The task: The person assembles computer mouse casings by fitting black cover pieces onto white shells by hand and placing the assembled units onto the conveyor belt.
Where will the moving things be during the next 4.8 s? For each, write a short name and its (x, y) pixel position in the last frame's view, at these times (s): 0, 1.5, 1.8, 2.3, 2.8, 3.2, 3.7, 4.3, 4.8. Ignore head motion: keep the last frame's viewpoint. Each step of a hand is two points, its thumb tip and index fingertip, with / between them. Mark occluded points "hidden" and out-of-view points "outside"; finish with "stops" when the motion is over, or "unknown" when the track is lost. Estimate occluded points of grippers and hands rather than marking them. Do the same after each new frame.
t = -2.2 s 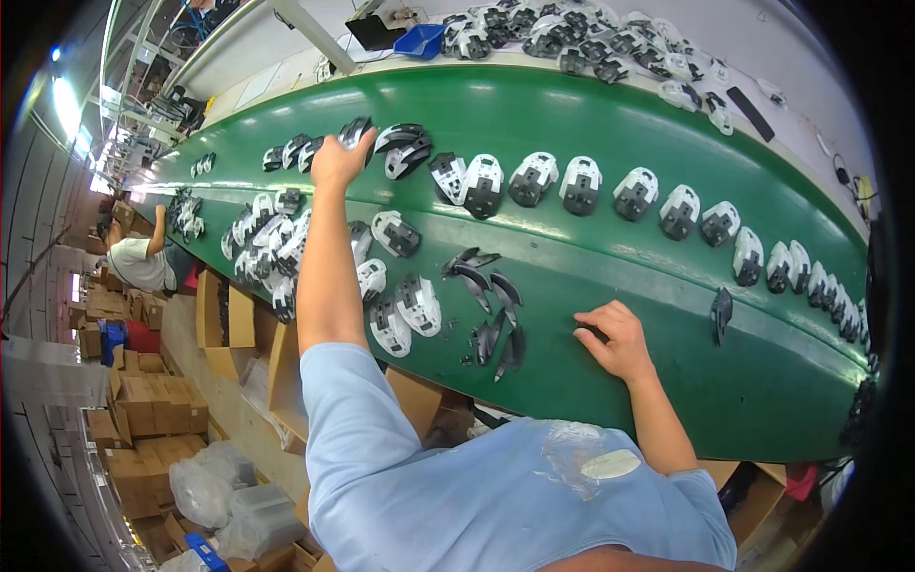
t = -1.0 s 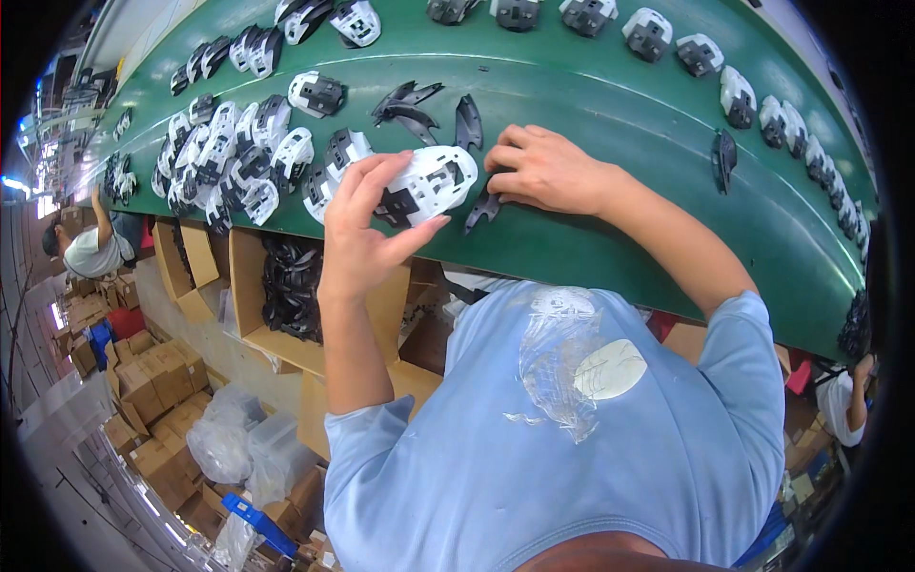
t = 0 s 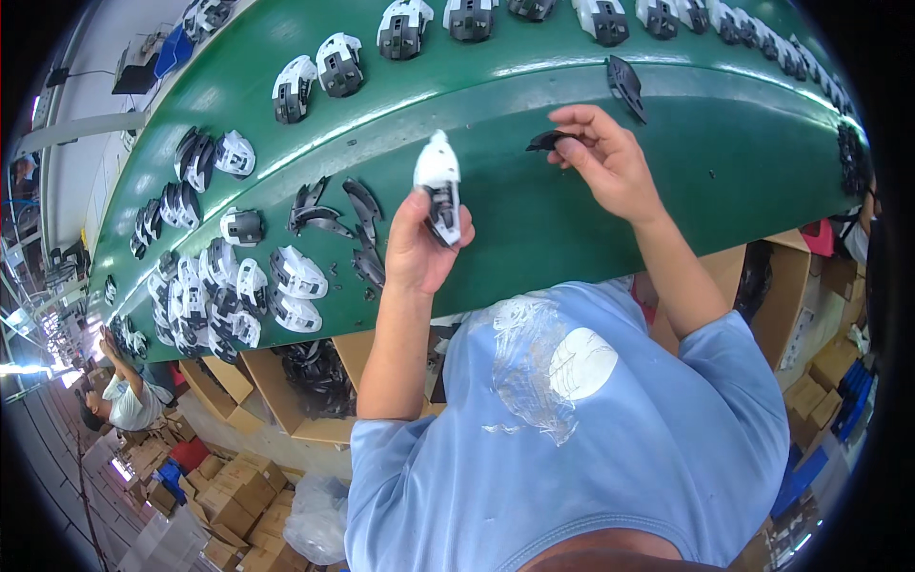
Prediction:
white mouse shell with black insert: (439, 189) (422, 180) (426, 181) (428, 191) (448, 184) (478, 161) (483, 149) (517, 200) (525, 204)
curved black cover piece: (552, 142) (440, 170) (445, 159) (450, 212) (432, 218) (467, 200) (482, 172) hidden hidden
left hand: (402, 201)/(450, 178) (365, 204)/(398, 155) (374, 187)/(406, 142) (400, 192)/(411, 152) (354, 188)/(408, 136) (389, 163)/(439, 114) (444, 190)/(398, 123) (533, 238)/(499, 165) (539, 243)/(500, 179)
right hand: (561, 148)/(554, 137) (471, 189)/(459, 159) (473, 180)/(461, 150) (468, 215)/(464, 142) (464, 235)/(472, 150) (494, 219)/(505, 134) (521, 182)/(503, 137) (540, 213)/(518, 148) (564, 223)/(508, 135)

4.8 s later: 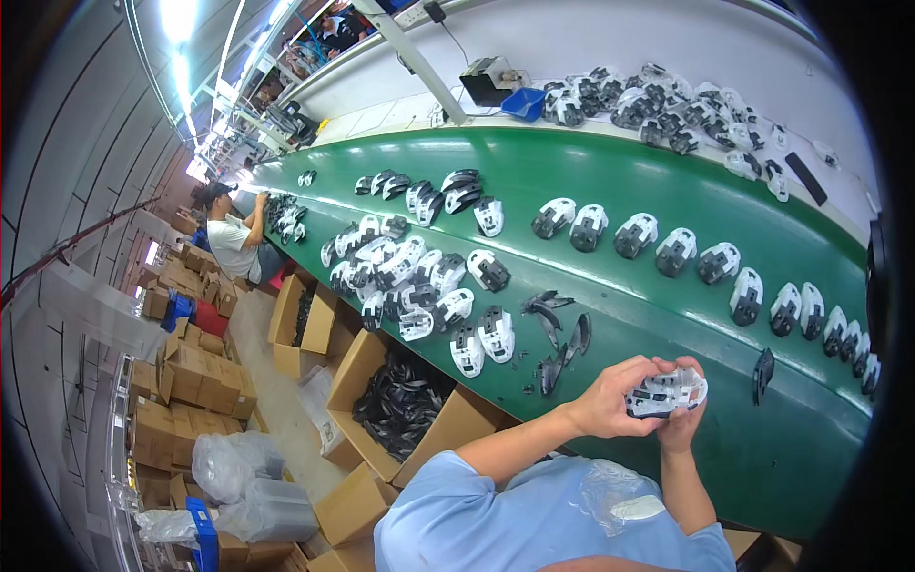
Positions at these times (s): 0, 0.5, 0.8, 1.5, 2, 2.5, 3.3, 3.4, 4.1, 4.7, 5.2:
white mouse shell with black insert: (666, 393) (648, 370) (631, 374) (529, 371) (540, 366) (598, 322) (637, 400) (644, 390) (637, 371) (623, 373) (657, 352)
left hand: (653, 424)/(662, 372) (650, 389)/(644, 339) (640, 387)/(643, 341) (540, 374)/(524, 333) (550, 375)/(540, 333) (607, 347)/(592, 289) (634, 425)/(637, 373) (642, 407)/(643, 364) (642, 360)/(650, 329) (607, 333)/(633, 334) (652, 326)/(680, 335)
right hand: (678, 416)/(679, 352) (671, 389)/(672, 373) (632, 404)/(639, 396) (556, 403)/(565, 394) (564, 414)/(582, 403) (602, 399)/(612, 381) (637, 436)/(652, 379) (635, 423)/(655, 369) (672, 367)/(629, 350) (638, 380)/(646, 359) (769, 362)/(788, 349)

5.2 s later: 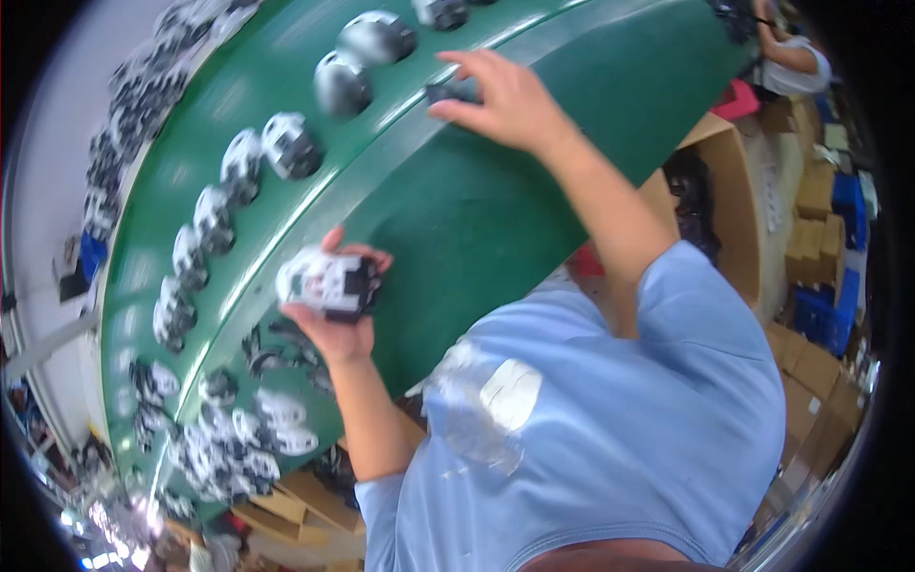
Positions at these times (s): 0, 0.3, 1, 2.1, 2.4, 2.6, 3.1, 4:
white mouse shell with black insert: (329, 282) (346, 277) (366, 292) (342, 290) (334, 297) (333, 292) (373, 290) (344, 283)
curved black cover piece: (453, 94) (413, 86) (361, 214) (334, 249) (345, 261) (341, 255) (398, 217) (354, 245)
left hand: (284, 297)/(333, 225) (275, 304)/(359, 222) (292, 315)/(340, 255) (313, 300)/(318, 279) (297, 315)/(307, 286) (303, 311)/(312, 284) (303, 272)/(335, 249) (308, 302)/(319, 278)
right hand: (443, 100)/(449, 62) (418, 130)/(409, 78) (371, 225)/(343, 220) (375, 291)/(345, 273) (367, 275)/(338, 259) (371, 277)/(341, 265) (376, 225)/(363, 216) (382, 269)/(363, 253)

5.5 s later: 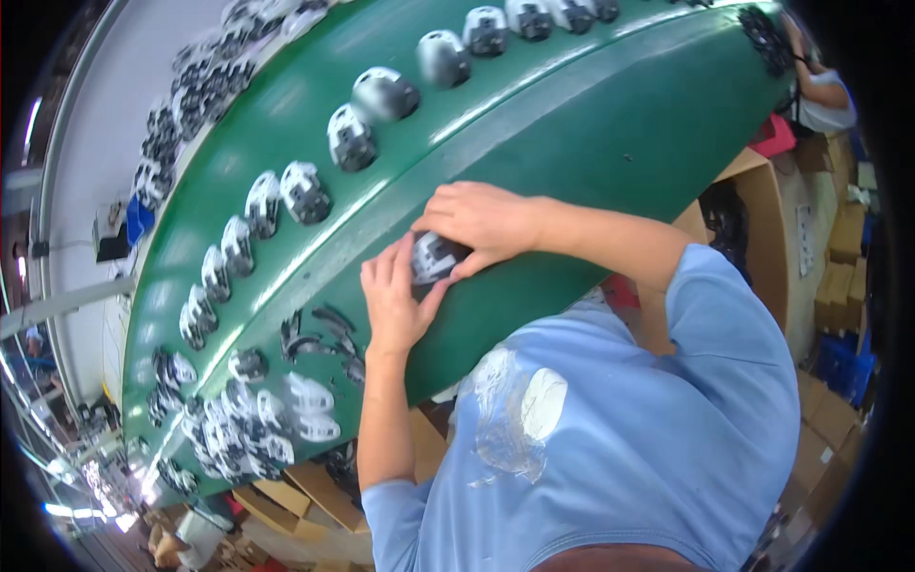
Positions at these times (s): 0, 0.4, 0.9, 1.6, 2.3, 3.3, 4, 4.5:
white mouse shell with black insert: (436, 257) (437, 258) (473, 146) stops
bunch of white and black mouse shells: (210, 290) (210, 290) (210, 290) (210, 290) hidden (159, 227) (506, 527) hidden
left hand: (450, 280)/(415, 230) (446, 282)/(415, 243) (223, 308)/(198, 315) (196, 296)/(189, 294) (218, 230)/(208, 228) (167, 254)/(165, 247) (492, 533)/(480, 528) (455, 525)/(447, 533)
right hand: (467, 265)/(430, 225) (463, 275)/(433, 230) (510, 179)/(492, 120) (397, 259)/(373, 244) (301, 259)/(292, 215) (191, 253)/(191, 237) (521, 530)/(518, 527) (353, 392)/(328, 377)

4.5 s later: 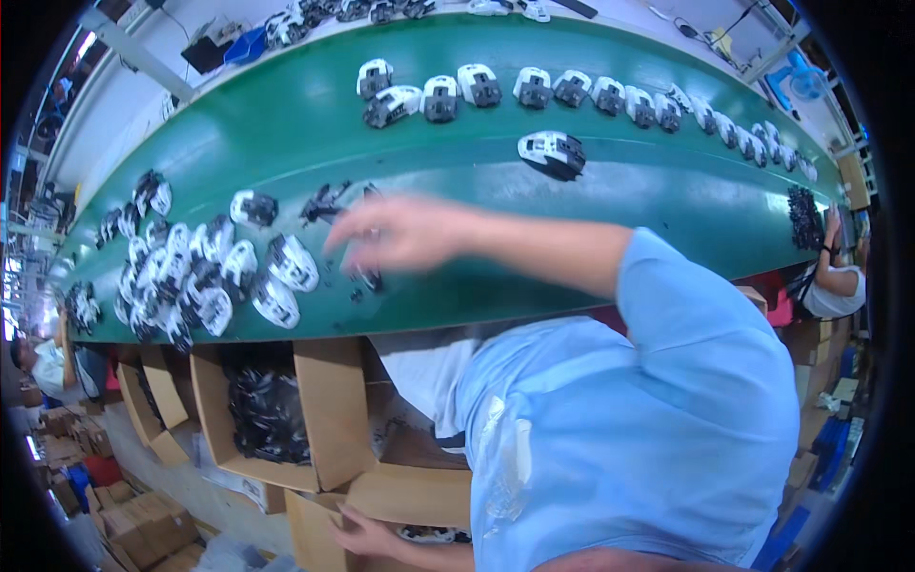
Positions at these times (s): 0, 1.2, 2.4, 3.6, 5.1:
bunch of white and black mouse shells: (420, 94) (416, 99) (278, 496) hidden hidden
bunch of white and black mouse shells: (589, 93) (589, 93) (589, 93) (589, 93) (616, 32)
left hand: (342, 506)/(328, 514) (345, 118)/(359, 101) (302, 516)/(264, 467) (368, 287)/(337, 267) (436, 38)/(455, 48)
right hand: (356, 265)/(337, 247) (427, 93)/(426, 79) (306, 436)/(268, 416) (586, 126)/(579, 116) (563, 93)/(583, 75)

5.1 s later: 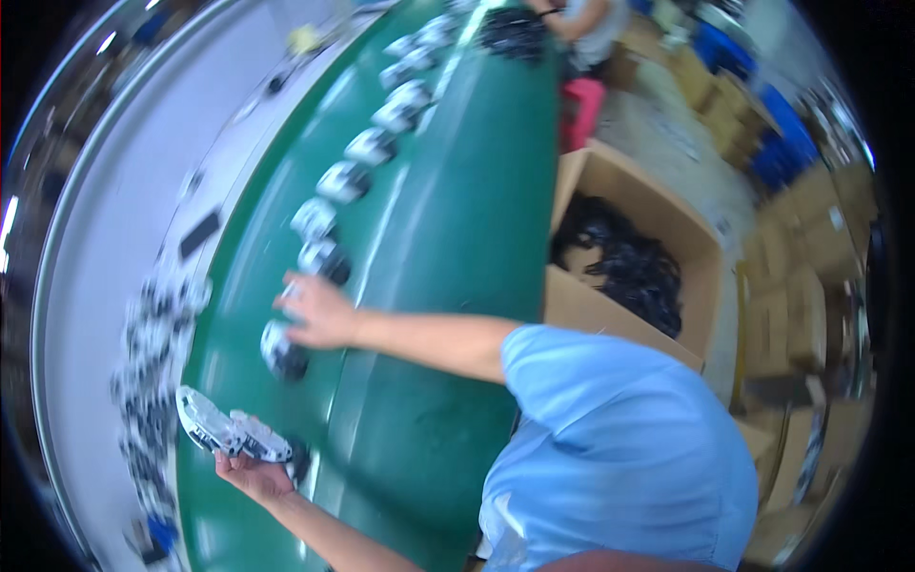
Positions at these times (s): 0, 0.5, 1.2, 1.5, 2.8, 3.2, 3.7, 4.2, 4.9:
white mouse shell with black insert: (296, 460) (296, 460) (296, 460) (296, 460) (296, 460) (296, 460) (273, 452) (274, 481) hidden
bunch of white and black mouse shells: (236, 429) (271, 352) (293, 359) (293, 372) (665, 540) hidden hidden hidden hidden
white mouse shell with black insert: (325, 260) (325, 260) (325, 260) (325, 260) (325, 260) (325, 260) (325, 260) (338, 259) (408, 335)
left hand: (216, 450)/(225, 421) (233, 365)/(254, 351) (258, 376)/(275, 351) (268, 395)/(277, 361) (647, 564)/(627, 562) outside (280, 446)/(252, 440) (298, 285)/(265, 297) (347, 351)/(345, 336)
right hand: (290, 336)/(278, 301) (300, 337)/(294, 303) (296, 357)/(294, 329) (295, 385)/(288, 349) (671, 561)/(666, 558) (422, 569)/outside (499, 329)/(491, 327) (602, 222)/(600, 217) (624, 216)/(624, 216)

